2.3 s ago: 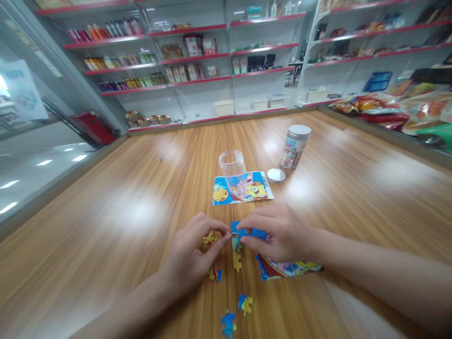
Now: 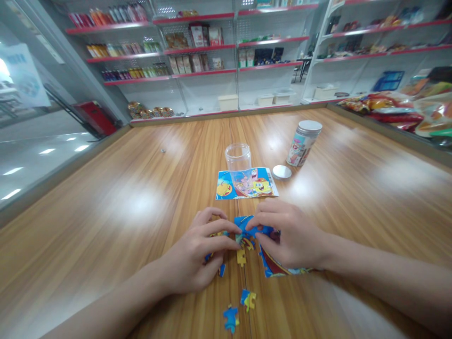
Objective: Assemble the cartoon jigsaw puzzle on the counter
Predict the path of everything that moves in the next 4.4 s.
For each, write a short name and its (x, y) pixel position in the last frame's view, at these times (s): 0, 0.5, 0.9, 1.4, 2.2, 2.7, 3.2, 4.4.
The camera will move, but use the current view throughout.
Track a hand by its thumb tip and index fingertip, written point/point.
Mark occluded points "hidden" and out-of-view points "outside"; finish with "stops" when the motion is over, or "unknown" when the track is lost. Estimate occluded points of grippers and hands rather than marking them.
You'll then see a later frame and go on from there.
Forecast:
blue, yellow and red puzzle piece with plain back: (249, 242) (248, 243) (247, 243) (248, 244) (247, 244) (246, 243) (245, 244) (230, 293)
left hand: (219, 250)/(242, 251) (218, 250)/(240, 251) (218, 249)/(240, 251) (217, 249)/(240, 251) (216, 250)/(237, 253) (216, 250)/(236, 253) (218, 250)/(238, 252) (207, 216)/(216, 224)
right hand: (259, 237)/(250, 235) (251, 250)/(249, 240) (250, 248)/(248, 239) (264, 241)/(253, 242) (251, 251)/(247, 230) (251, 256)/(248, 231) (248, 248)/(259, 248) (247, 278)/(249, 282)

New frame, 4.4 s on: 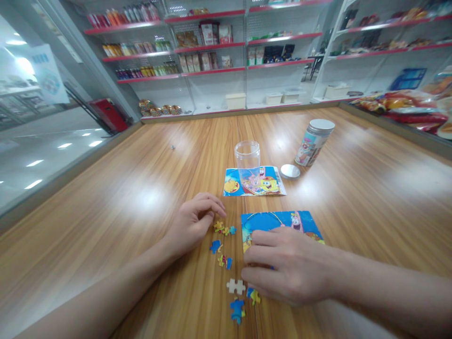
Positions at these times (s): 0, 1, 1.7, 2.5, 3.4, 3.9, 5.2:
half-blue, half-yellow puzzle piece: (254, 296) (260, 292) (256, 226) (251, 238) (255, 251) (255, 253) (251, 272)
left hand: (215, 211)/(223, 219) (223, 239)/(245, 244) (223, 243)/(247, 245) (223, 243)/(247, 245) stops
right hand: (253, 273)/(255, 277) (270, 295)/(265, 287) (259, 221)/(258, 223) (258, 243)/(254, 234) (266, 260)/(251, 252) (264, 257)/(253, 254) (260, 275)/(261, 274)

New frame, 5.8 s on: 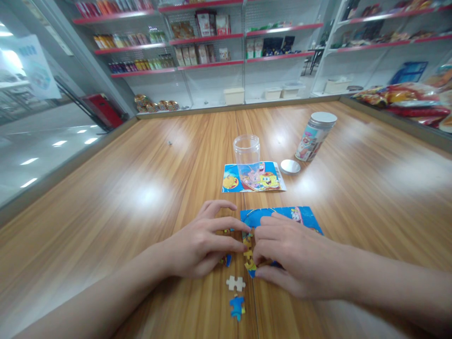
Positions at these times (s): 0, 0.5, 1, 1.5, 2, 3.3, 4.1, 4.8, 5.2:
blue, yellow and red puzzle piece with plain back: (236, 283) (236, 283) (236, 283) (236, 283) (236, 283) (236, 283) (236, 283) (237, 287) (252, 280)
left hand: (224, 247)/(246, 252) (224, 246)/(247, 251) (225, 246)/(247, 251) (225, 248)/(247, 252) (225, 244)/(248, 244) (220, 231)/(245, 233) (204, 201)/(218, 208) (196, 206)/(204, 213) (194, 207)/(202, 215)
right hand: (259, 270)/(263, 272) (261, 270)/(263, 265) (263, 272)/(264, 265) (257, 268)/(262, 261) (258, 272)/(263, 260) (275, 239)/(260, 237) (275, 250)/(259, 251) (250, 293)/(257, 286) (266, 278)/(273, 290)

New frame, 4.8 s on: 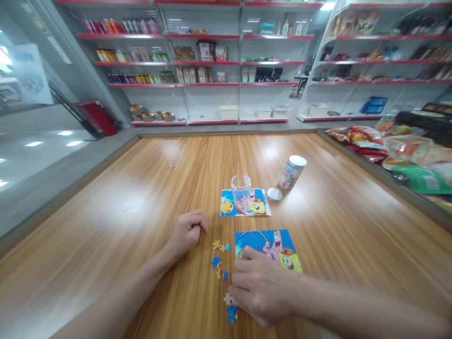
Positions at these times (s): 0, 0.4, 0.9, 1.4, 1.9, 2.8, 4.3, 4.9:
blue, yellow and red puzzle piece with plain back: (230, 299) (241, 293) (247, 294) (249, 298) stops
left hand: (197, 229)/(203, 236) (196, 230)/(203, 237) (198, 231)/(204, 237) (199, 231)/(203, 236) (204, 235)/(209, 243) (210, 242)/(217, 252) (209, 230)/(216, 237) (214, 246)/(215, 246)
right hand: (240, 304)/(245, 298) (252, 290)/(256, 300) (266, 293)/(260, 295) (257, 302)/(253, 300) (258, 299)/(259, 301) (258, 301)/(259, 300) (258, 313)/(250, 316) (258, 313)/(251, 320)

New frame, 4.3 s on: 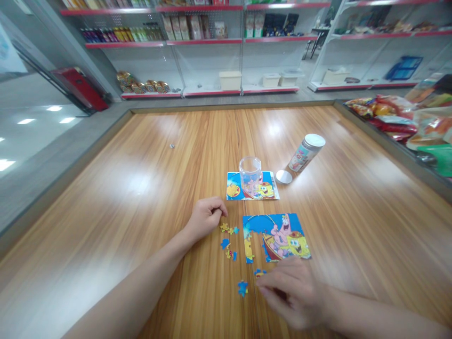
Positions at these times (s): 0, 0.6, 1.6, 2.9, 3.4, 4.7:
small blue puzzle piece with red trim: (234, 256) (234, 256) (234, 256) (234, 258) (255, 236) (251, 235)
left hand: (218, 212)/(225, 218) (223, 227)/(224, 226) (226, 218)/(230, 221) (235, 258)/(235, 259) (250, 235)/(251, 234) (242, 231)/(248, 232)
right hand: (269, 288)/(262, 291) (269, 289)/(263, 295) (273, 219)/(271, 219) (274, 218)/(272, 217) (262, 241)/(260, 239) (259, 234)/(258, 233)

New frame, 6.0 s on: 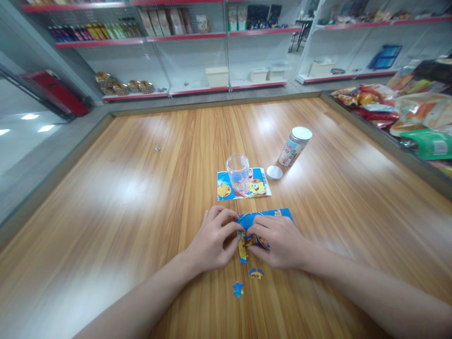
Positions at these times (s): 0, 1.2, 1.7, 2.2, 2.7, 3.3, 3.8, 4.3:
small blue puzzle piece with red trim: (247, 238) (250, 251) (251, 251) hidden hidden hidden hidden hidden
left hand: (237, 237)/(244, 231) (239, 252)/(249, 234) (238, 251)/(250, 234) (237, 252)/(250, 235) (237, 251)/(248, 240) (241, 252)/(253, 235) stops
right hand: (252, 247)/(251, 238) (257, 257)/(253, 250) (255, 258)/(253, 251) (254, 260)/(242, 256) (253, 256)/(248, 258) (254, 243)/(254, 243) (254, 249)/(254, 253) (253, 249)/(251, 251)

